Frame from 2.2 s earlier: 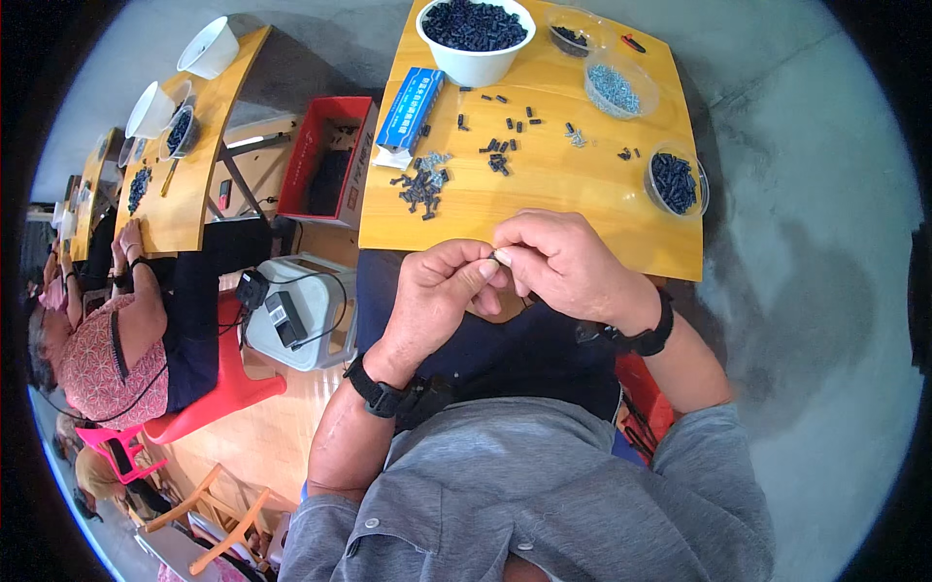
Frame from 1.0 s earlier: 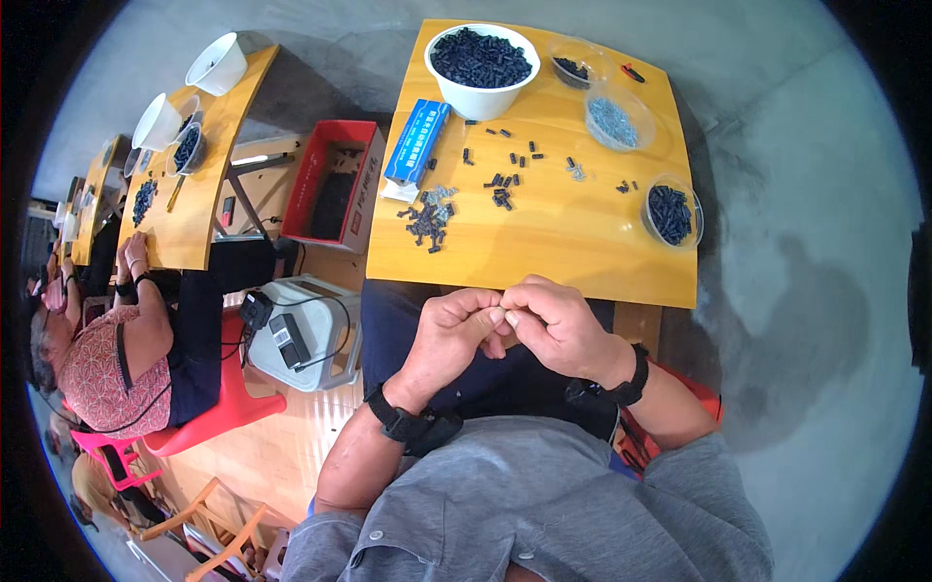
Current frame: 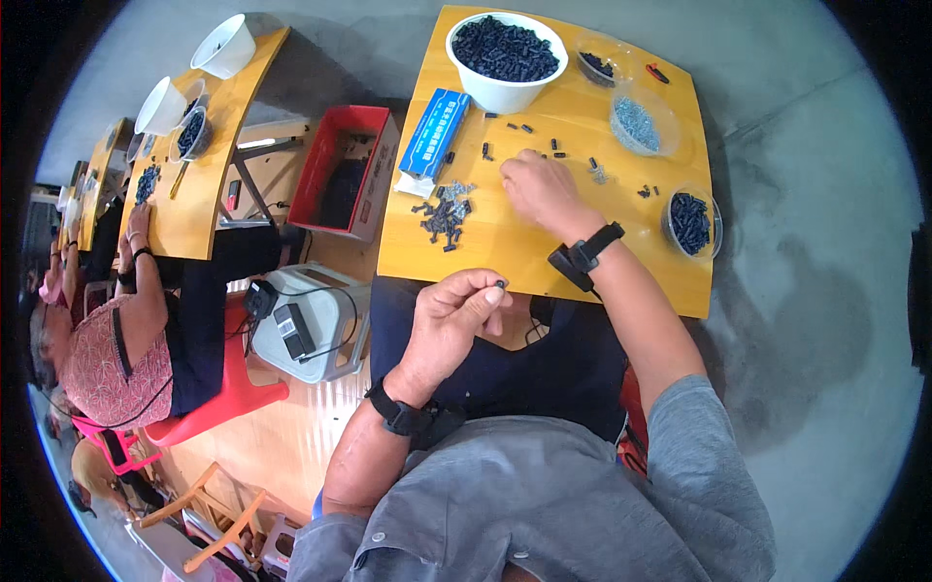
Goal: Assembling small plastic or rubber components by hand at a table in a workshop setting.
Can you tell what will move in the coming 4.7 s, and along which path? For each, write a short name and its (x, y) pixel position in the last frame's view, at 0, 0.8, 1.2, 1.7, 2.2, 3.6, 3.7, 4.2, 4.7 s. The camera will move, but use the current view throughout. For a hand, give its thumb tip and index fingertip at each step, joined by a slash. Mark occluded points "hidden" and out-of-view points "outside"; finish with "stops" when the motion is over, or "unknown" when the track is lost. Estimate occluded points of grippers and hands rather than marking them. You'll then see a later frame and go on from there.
small black plastic housing: (499, 284) (515, 291) (517, 297) (517, 299) (524, 304) (532, 322) (534, 324) stops
small black plastic insert: hidden (544, 263) (529, 288) (525, 296) (528, 303) hidden hidden hidden hidden
left hand: (494, 293)/(502, 286) (509, 298)/(519, 291) (513, 306)/(524, 298) (510, 305)/(522, 299) (519, 311)/(531, 310) (531, 332)/(544, 329) (536, 335)/(549, 336) (533, 332)/(553, 327) (529, 327)/(537, 334)
right hand: (517, 180)/(517, 183) (553, 258)/(543, 252) (540, 291)/(530, 286) (538, 293)/(529, 291) (540, 304)/(533, 299) (542, 304)/(540, 360) (543, 298)/(548, 357) (536, 299)/(550, 349) (533, 300)/(546, 349)

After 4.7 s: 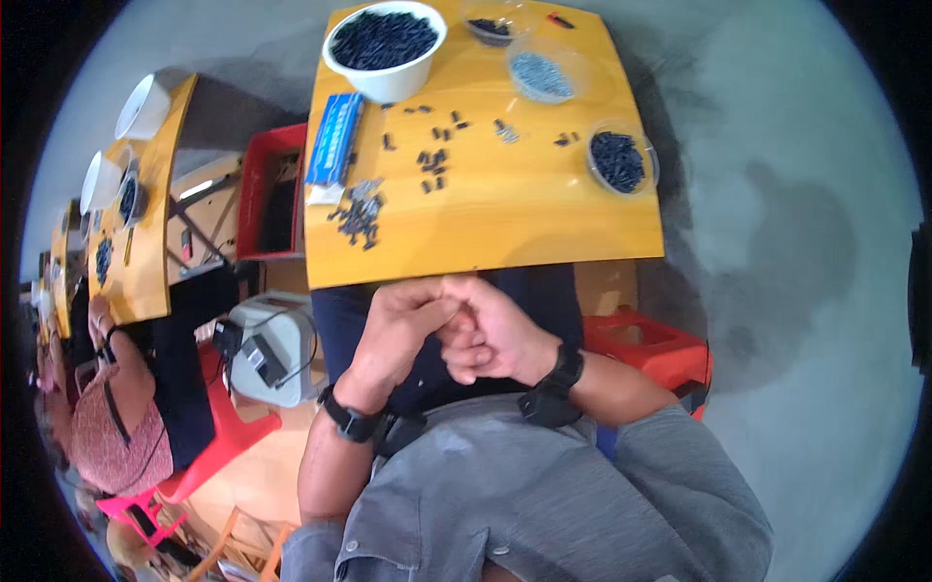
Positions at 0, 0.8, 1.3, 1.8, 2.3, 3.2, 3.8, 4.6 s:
small black plastic housing: (462, 303) (445, 293) (452, 283) (466, 293) (460, 229) hidden hidden hidden
left hand: (452, 305)/(463, 310) (440, 298)/(457, 288) (445, 288)/(460, 281) (462, 303)/(476, 302) (456, 238)/(472, 227) (431, 255)/(432, 245) (427, 243)/(433, 244) (429, 243)/(438, 247)
right hand: (451, 276)/(476, 322) (459, 256)/(468, 327) (472, 254)/(463, 312) (472, 265)/(463, 309) (465, 204)/(456, 234) (614, 153)/(624, 168) (425, 147)/(428, 145) (362, 162)/(366, 153)

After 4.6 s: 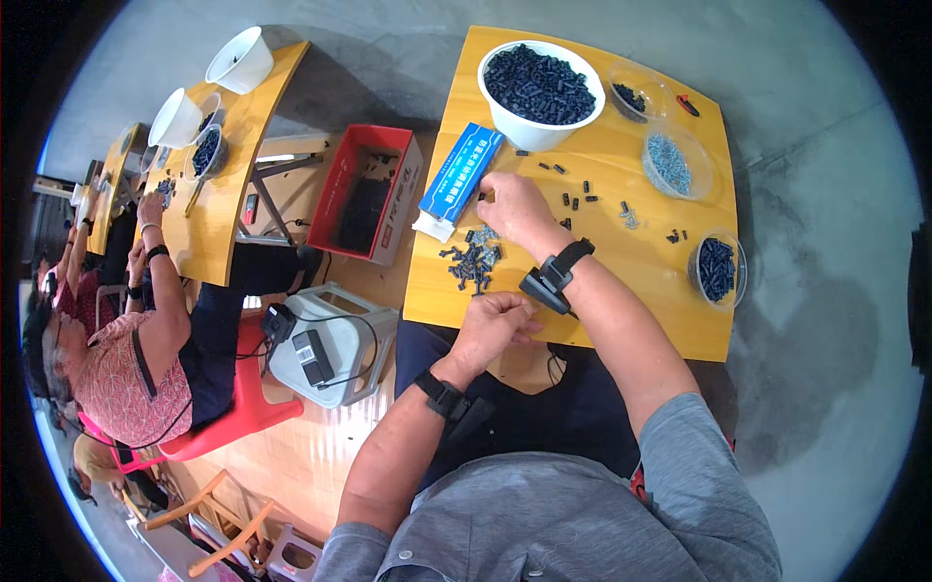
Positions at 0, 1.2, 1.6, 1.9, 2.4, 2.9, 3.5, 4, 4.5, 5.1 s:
small black plastic housing: (482, 196) (578, 266) (579, 328) (563, 363) (563, 376) (541, 355) (538, 334) (526, 333) (534, 334) (556, 367)
left hand: (530, 307)/(535, 310) (475, 257)/(475, 244) (538, 325)/(543, 303) (548, 360)/(554, 334) (543, 365)/(551, 349) (532, 355)/(536, 342) (529, 343)/(534, 327) (519, 339)/(522, 332) (526, 339)/(529, 329) (541, 366)/(547, 354)
right hand: (481, 203)/(486, 193) (574, 272)/(567, 254) (573, 326)/(566, 303) (568, 352)/(560, 345) (572, 359)/(560, 355) (550, 347)/(530, 343) (545, 328)/(530, 337) (645, 240)/(644, 239) (644, 223)/(643, 223) (596, 331)/(588, 335)

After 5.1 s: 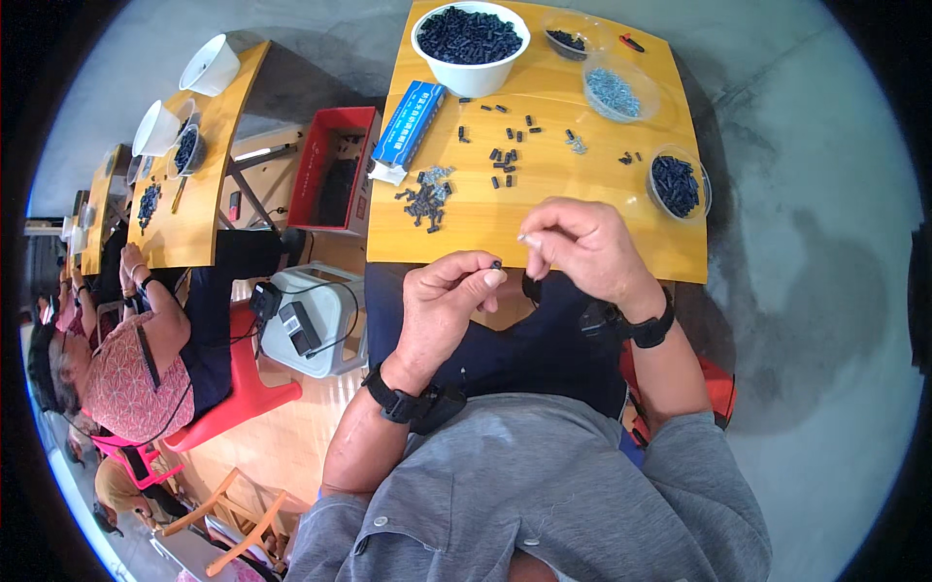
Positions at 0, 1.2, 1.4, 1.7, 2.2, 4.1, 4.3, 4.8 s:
small black plastic housing: (497, 265) (494, 276) (500, 270) (499, 277) (497, 291) (482, 268) (483, 266) (478, 250)
left hand: (491, 275)/(496, 264) (497, 285)/(502, 280) (497, 279)/(503, 271) (497, 285)/(503, 278) (496, 294)/(504, 293) (482, 272)/(487, 275) (483, 271)/(487, 275) (475, 257)/(481, 252)
right hand: (539, 232)/(531, 237) (510, 285)/(505, 278) (515, 279)/(513, 267) (519, 278)/(513, 277) (511, 296)/(506, 297) (502, 157)/(510, 158) (503, 157)/(509, 158) (523, 143)/(522, 145)

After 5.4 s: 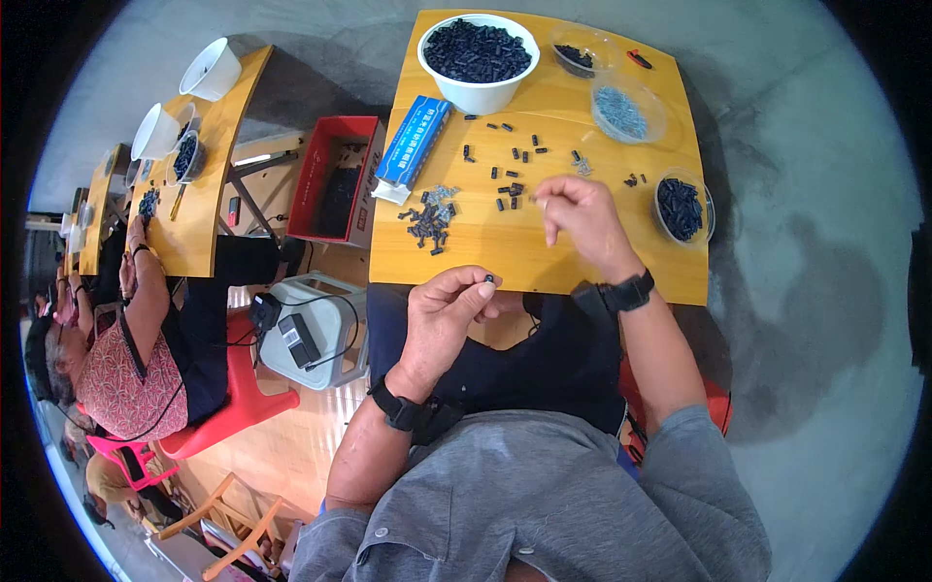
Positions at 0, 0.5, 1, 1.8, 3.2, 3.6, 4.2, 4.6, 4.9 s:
small black plastic housing: (489, 279) (524, 331) (518, 325) (506, 324) (505, 316) (504, 319) (514, 324) (508, 321) (509, 328)
small black plastic insert: (533, 199) (529, 324) (517, 309) (517, 315) (509, 311) hidden hidden hidden hidden
left hand: (486, 287)/(493, 279) (520, 336)/(527, 333) (514, 334)/(518, 326) (505, 332)/(513, 324) (502, 321)/(511, 314) (504, 324)/(515, 321) (513, 329)/(523, 326) (501, 333)/(507, 326) (505, 338)/(512, 332)
right hand: (548, 198)/(539, 198) (537, 316)/(528, 319) (528, 309)/(515, 307) (532, 308)/(521, 314) (523, 311)/(517, 311) (518, 326)/(514, 313) (527, 326)/(525, 322) (543, 293)/(527, 338) (524, 294)/(512, 356)

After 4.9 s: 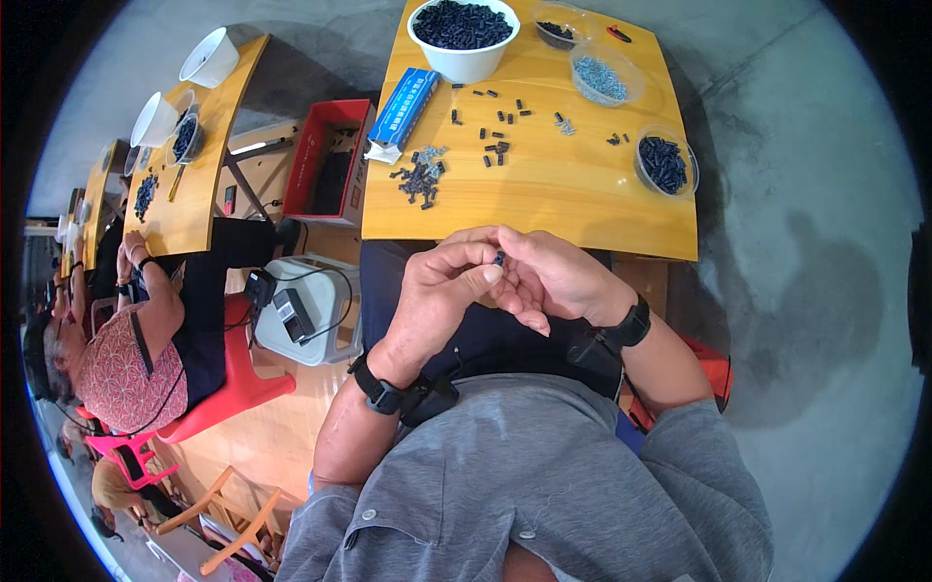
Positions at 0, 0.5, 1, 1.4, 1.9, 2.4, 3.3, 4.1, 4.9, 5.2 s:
small black plastic housing: (498, 260) (494, 255) (493, 252) (496, 244) (491, 239) (492, 245) (494, 242) (505, 263) hidden hidden
left hand: (494, 271)/(500, 264) (490, 264)/(501, 250) (496, 264)/(501, 251) (493, 256)/(497, 248) (488, 247)/(495, 238) (490, 254)/(497, 245) (491, 252)/(497, 244) (496, 266)/(517, 253) (475, 234)/(476, 225) (472, 222)/(474, 216)
right hand: (510, 220)/(502, 288) (501, 242)/(492, 248) (498, 239)/(492, 246) (514, 206)/(505, 261) (513, 212)/(499, 252) (499, 230)/(491, 241) (509, 200)/(495, 270) (490, 234)/(517, 279) (659, 160)/(672, 175) (629, 143)/(633, 148)

